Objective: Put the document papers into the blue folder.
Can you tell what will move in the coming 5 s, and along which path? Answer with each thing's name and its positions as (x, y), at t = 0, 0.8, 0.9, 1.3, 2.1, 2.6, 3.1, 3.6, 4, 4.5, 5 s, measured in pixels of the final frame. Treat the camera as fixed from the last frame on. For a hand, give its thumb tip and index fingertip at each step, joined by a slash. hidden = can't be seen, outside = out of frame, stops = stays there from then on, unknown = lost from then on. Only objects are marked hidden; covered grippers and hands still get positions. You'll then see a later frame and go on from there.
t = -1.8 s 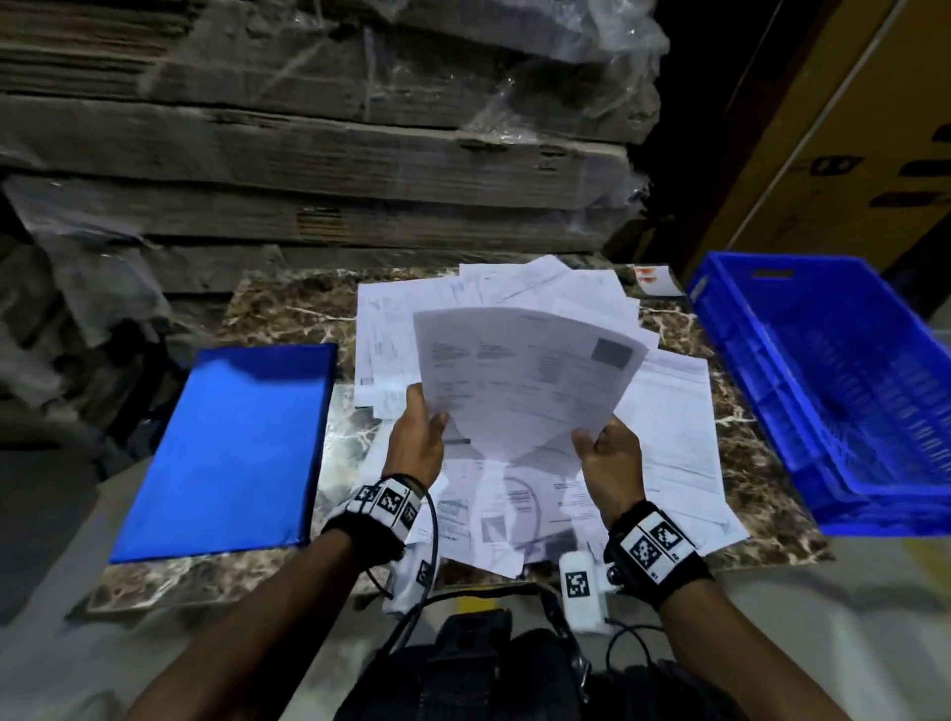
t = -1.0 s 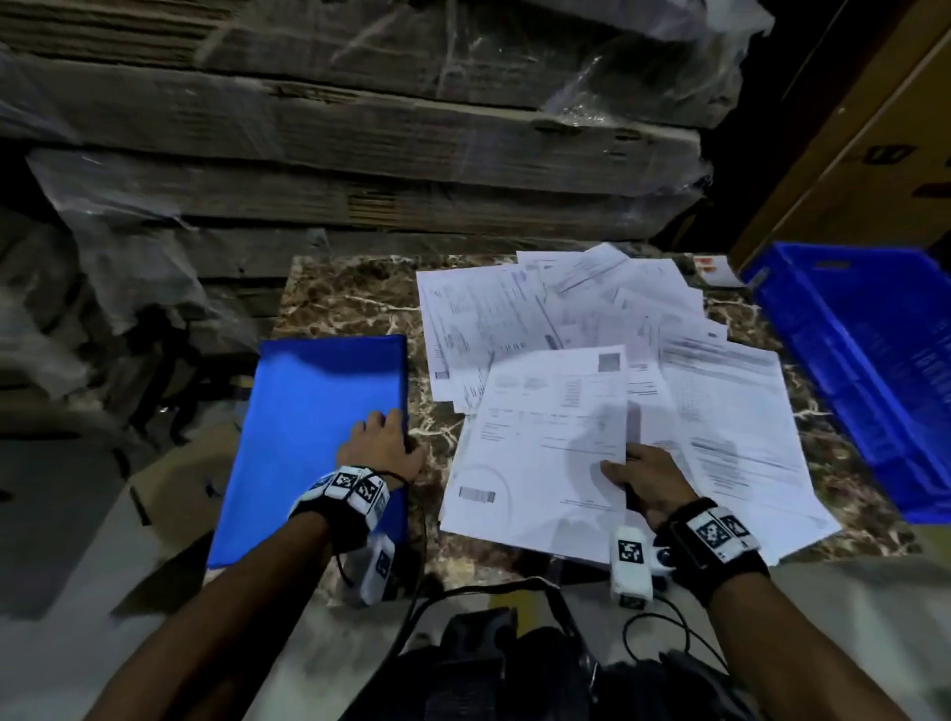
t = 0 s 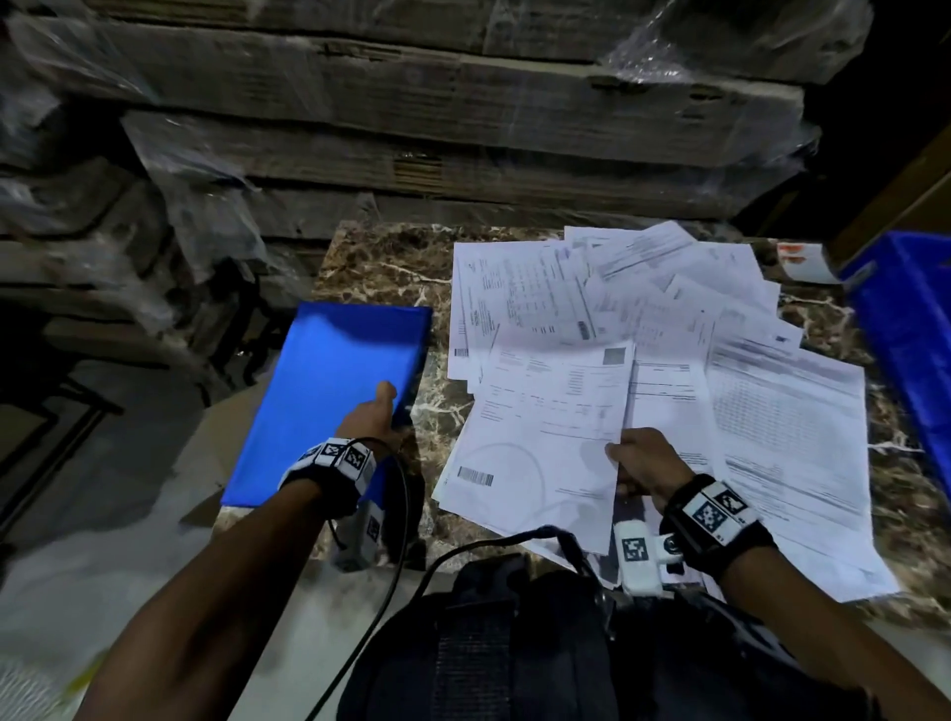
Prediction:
blue plastic folder: (336, 395) (338, 395) (337, 391) (336, 384) (350, 395) (352, 394) (352, 393) (357, 401) (366, 395) (379, 410) (385, 408)
invoice papers with barcode and QR code: (545, 434) (543, 404) (536, 402) (502, 424) (494, 408) (498, 409) (487, 414) (473, 415) (462, 421) (448, 434) (442, 422)
left hand: (401, 431)/(387, 397) (375, 416)/(379, 401) (372, 416)/(378, 411) (360, 448)/(359, 408) (372, 461)/(387, 445) (392, 457)/(384, 445) (402, 474)/(388, 454) (417, 460)/(407, 448) (410, 474)/(410, 454) (319, 435)/(304, 420) (292, 436)/(286, 421)
right hand: (610, 455)/(602, 462) (615, 427)/(601, 427) (608, 424)/(592, 421) (577, 433)/(558, 429) (561, 427)/(550, 428) (561, 430)/(550, 427) (540, 438)/(528, 438) (506, 449)/(493, 449) (494, 443)/(483, 442) (476, 450)/(470, 453) (453, 444)/(439, 439)

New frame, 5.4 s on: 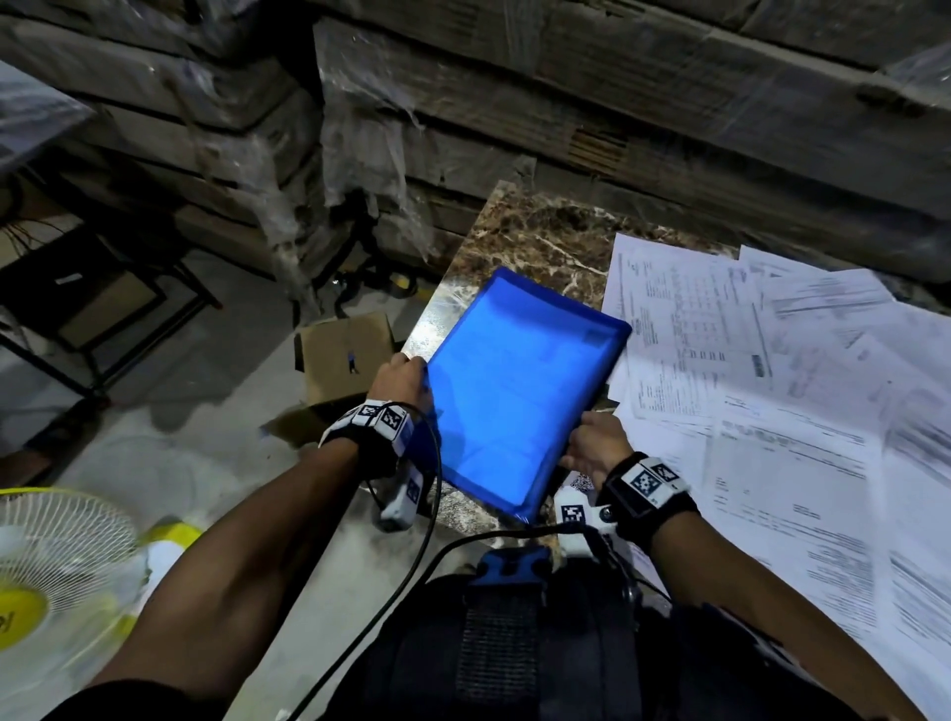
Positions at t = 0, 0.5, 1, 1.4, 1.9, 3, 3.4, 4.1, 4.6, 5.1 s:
blue plastic folder: (516, 388) (508, 381) (477, 375) (469, 375) stops
printed invoice sheet with text blocks: (788, 513) (788, 513) (788, 513) (788, 513) (799, 527) (886, 478) (833, 483) (826, 474) (830, 473) (801, 517)
left hand: (422, 388)/(419, 375) (472, 405)/(461, 373) (476, 429)/(471, 387) (512, 420)/(507, 392) (707, 501)/(716, 452) (767, 460)/(766, 451) (729, 450)/(730, 449) (722, 448)/(723, 449) (724, 438)/(717, 443) (768, 425)/(745, 425)
right hand: (570, 447)/(548, 424) (573, 433)/(553, 419) (549, 416)/(541, 408) (682, 480)/(677, 466) (856, 556)/(903, 564) (933, 537)/(935, 534) outside/(946, 558) outside outside (828, 434)/(819, 400)

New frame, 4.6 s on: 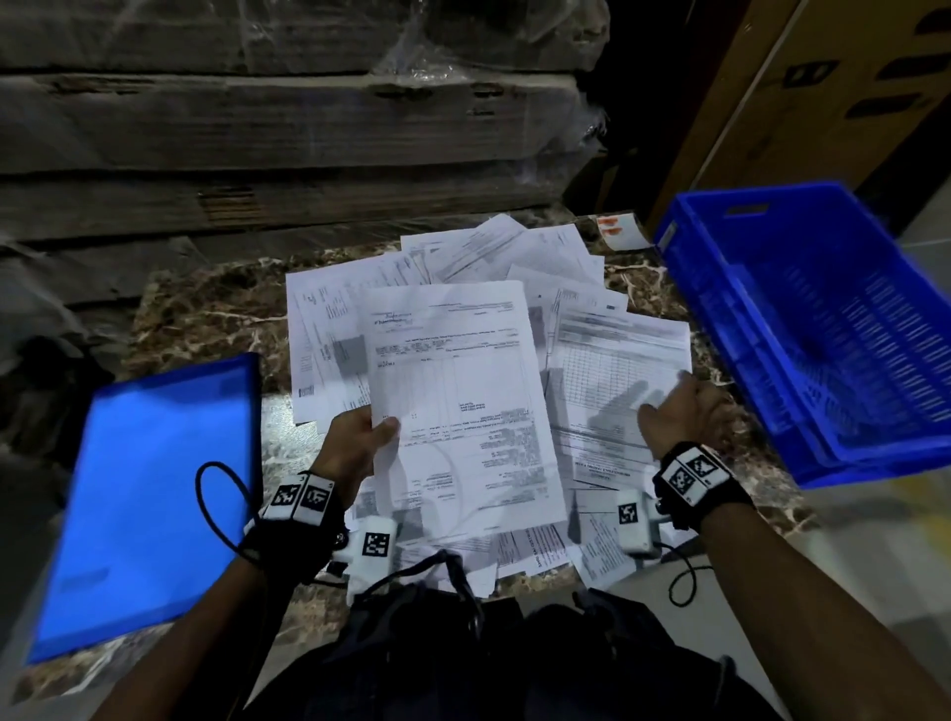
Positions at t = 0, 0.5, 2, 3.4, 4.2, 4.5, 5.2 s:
printed invoice sheet with text blocks: (462, 409) (425, 469) (454, 400) (425, 435) (418, 381) (397, 394) (302, 374)
printed sheet with grid table: (621, 394) (621, 394) (620, 401) (636, 335) (469, 496) (451, 504) (417, 437)
left hand: (395, 421)/(399, 426) (404, 396)/(388, 405) (393, 410)/(397, 409) (362, 437)/(367, 445) (364, 417)/(363, 430) (402, 449)/(394, 444) (337, 448)/(343, 445)
right hand: (647, 407)/(677, 378) (444, 379)/(427, 355) (655, 435)/(716, 428) (711, 380)/(699, 384) (506, 402)/(504, 413) (473, 405)/(463, 414) (505, 387)/(523, 373)

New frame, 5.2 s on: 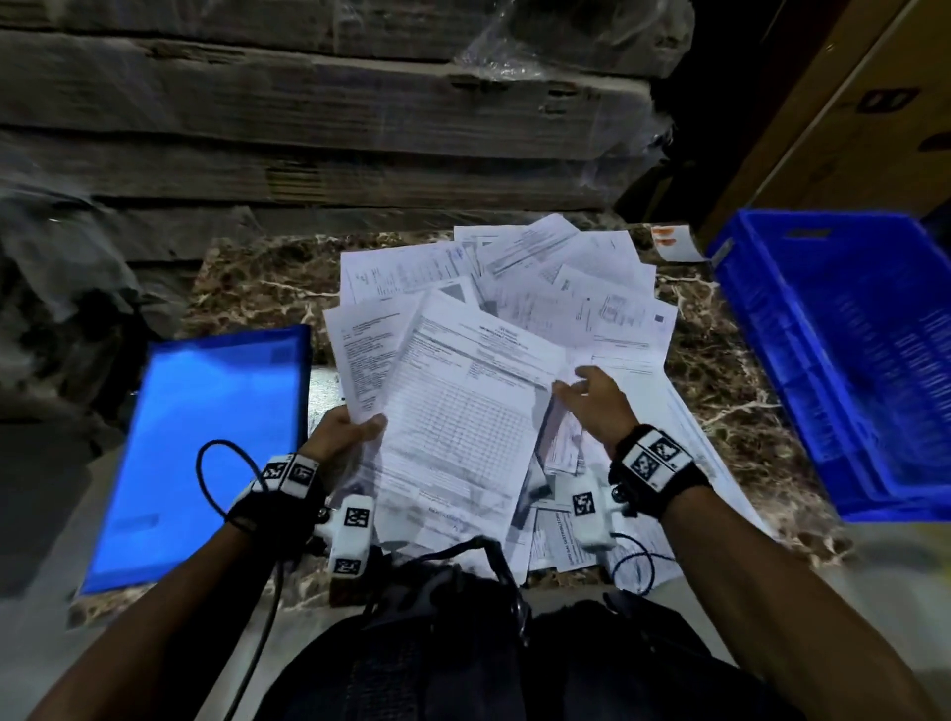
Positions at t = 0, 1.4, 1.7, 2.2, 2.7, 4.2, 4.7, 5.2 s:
printed sheet with grid table: (458, 424) (426, 439) (405, 447) (400, 449) (421, 432) (400, 323) (394, 281) hidden
landscape invoice sheet with stamp and QR code: hidden (548, 362) (558, 370) (549, 367) (631, 352) (468, 435) (472, 381) (489, 374)
left hand: (385, 426)/(389, 423) (364, 450)/(378, 436) (338, 456)/(346, 461) (333, 459)/(337, 456) (357, 436)/(362, 431) (362, 417)/(365, 413) (376, 385)/(380, 375) (391, 387)/(398, 384)
right hand: (553, 384)/(570, 373) (537, 402)/(543, 394) (569, 408)/(601, 412) (569, 397)/(578, 410) (691, 396)/(685, 403) (572, 424)/(586, 422) (577, 407)/(581, 410) (541, 415)/(542, 405)

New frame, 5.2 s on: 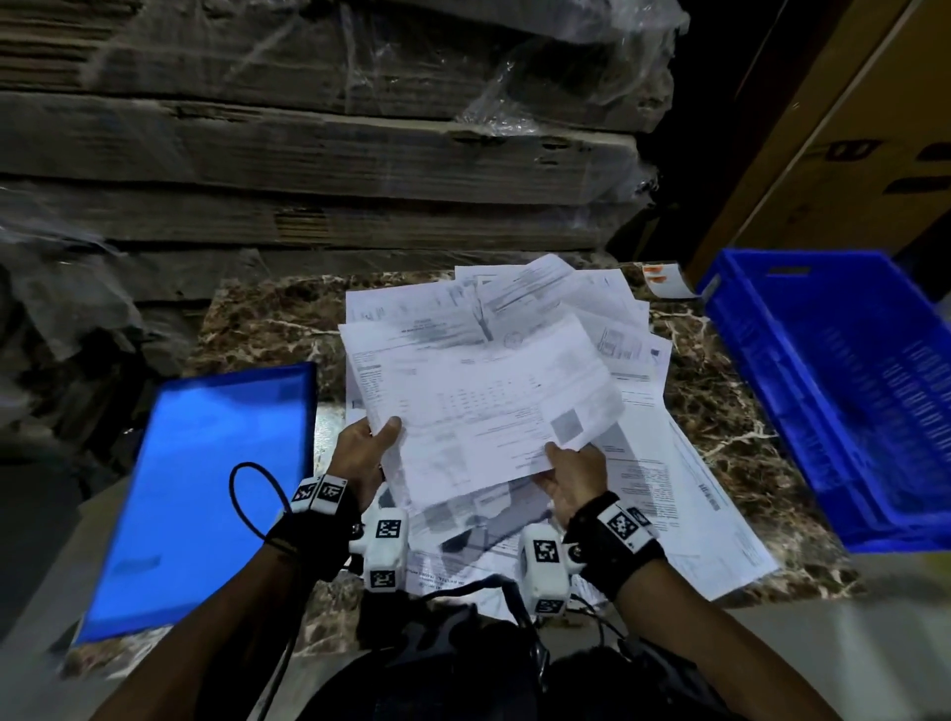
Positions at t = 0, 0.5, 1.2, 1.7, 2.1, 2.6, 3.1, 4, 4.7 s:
landscape invoice sheet with stamp and QR code: (493, 409) (484, 467) (449, 477) (456, 452) (530, 429) (809, 432) (902, 468) (813, 443) (466, 489)
left hand: (398, 423)/(405, 420) (401, 443)/(401, 450) (387, 469)/(393, 459) (386, 437)/(400, 423) (455, 421)/(452, 426) (688, 417)/(691, 419) (774, 431)/(777, 422) (700, 415)/(703, 423) (379, 492)/(381, 498)
right hand: (545, 449)/(546, 439) (555, 447)/(557, 451) (501, 451)/(496, 445) (511, 457)/(512, 433) (601, 467)/(600, 472) (887, 510)/(883, 506) (938, 554)/(936, 543) (856, 519)/(854, 499) (543, 499)/(534, 512)

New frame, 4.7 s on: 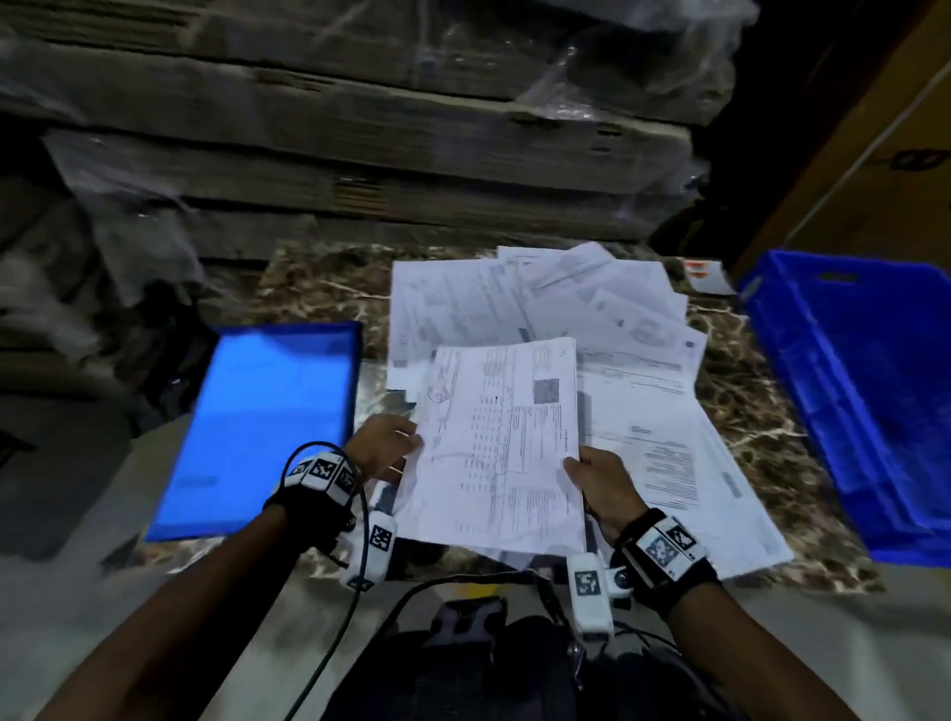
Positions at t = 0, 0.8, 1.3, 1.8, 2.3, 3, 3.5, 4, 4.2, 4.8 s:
blue plastic folder: (264, 425) (264, 425) (265, 421) (258, 412) (268, 414) (279, 414) (282, 410) (288, 412) (292, 416) (330, 425)
landscape invoice sheet with stamp and QR code: (498, 446) (455, 440) (462, 431) (446, 416) (408, 438) (409, 422) (406, 422) (394, 428) (387, 436) (366, 428)
left hand: (417, 440)/(419, 445) (346, 439)/(331, 424) (334, 432)/(333, 397) (293, 420)/(297, 411) (289, 457)/(296, 446) (338, 466)/(329, 446) (324, 486)/(316, 487) (344, 487)/(338, 484) (304, 470)/(301, 451) (229, 447)/(207, 430)
right hand: (569, 465)/(560, 477) (518, 460)/(524, 472) (525, 445)/(537, 462) (515, 422)/(508, 427) (465, 430)/(462, 437) (463, 435)/(460, 442) (451, 441)/(452, 451) (408, 446)/(395, 453) (412, 458)/(404, 466) (376, 452)/(370, 450)

